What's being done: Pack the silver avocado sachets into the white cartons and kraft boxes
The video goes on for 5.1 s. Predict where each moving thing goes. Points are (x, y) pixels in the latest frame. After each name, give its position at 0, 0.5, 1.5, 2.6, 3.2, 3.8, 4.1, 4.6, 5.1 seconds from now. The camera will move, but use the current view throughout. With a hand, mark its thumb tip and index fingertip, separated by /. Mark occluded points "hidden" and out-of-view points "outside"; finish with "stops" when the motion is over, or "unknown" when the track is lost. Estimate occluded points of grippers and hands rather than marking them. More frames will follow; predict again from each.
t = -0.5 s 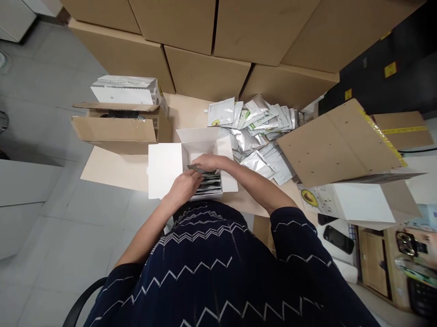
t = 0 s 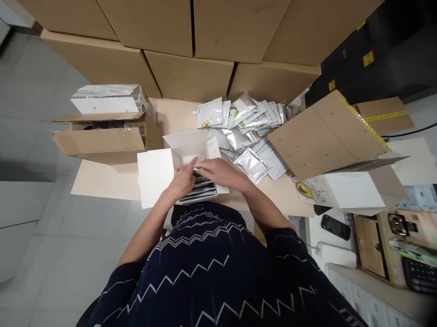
silver foil sachet: (251, 165) (239, 163) (202, 157) (202, 172) hidden hidden hidden hidden hidden
silver foil sachet: (236, 139) (236, 139) (236, 139) (236, 139) (236, 139) (243, 143) (245, 129) (189, 159) hidden
left hand: (192, 176)/(197, 158) (201, 176)/(202, 171) (202, 178)/(202, 178) (192, 173)/(197, 164) (202, 175)/(202, 174) (201, 174)/(203, 172) (203, 174)/(203, 172) (198, 175)/(199, 176) (190, 172)/(196, 158)

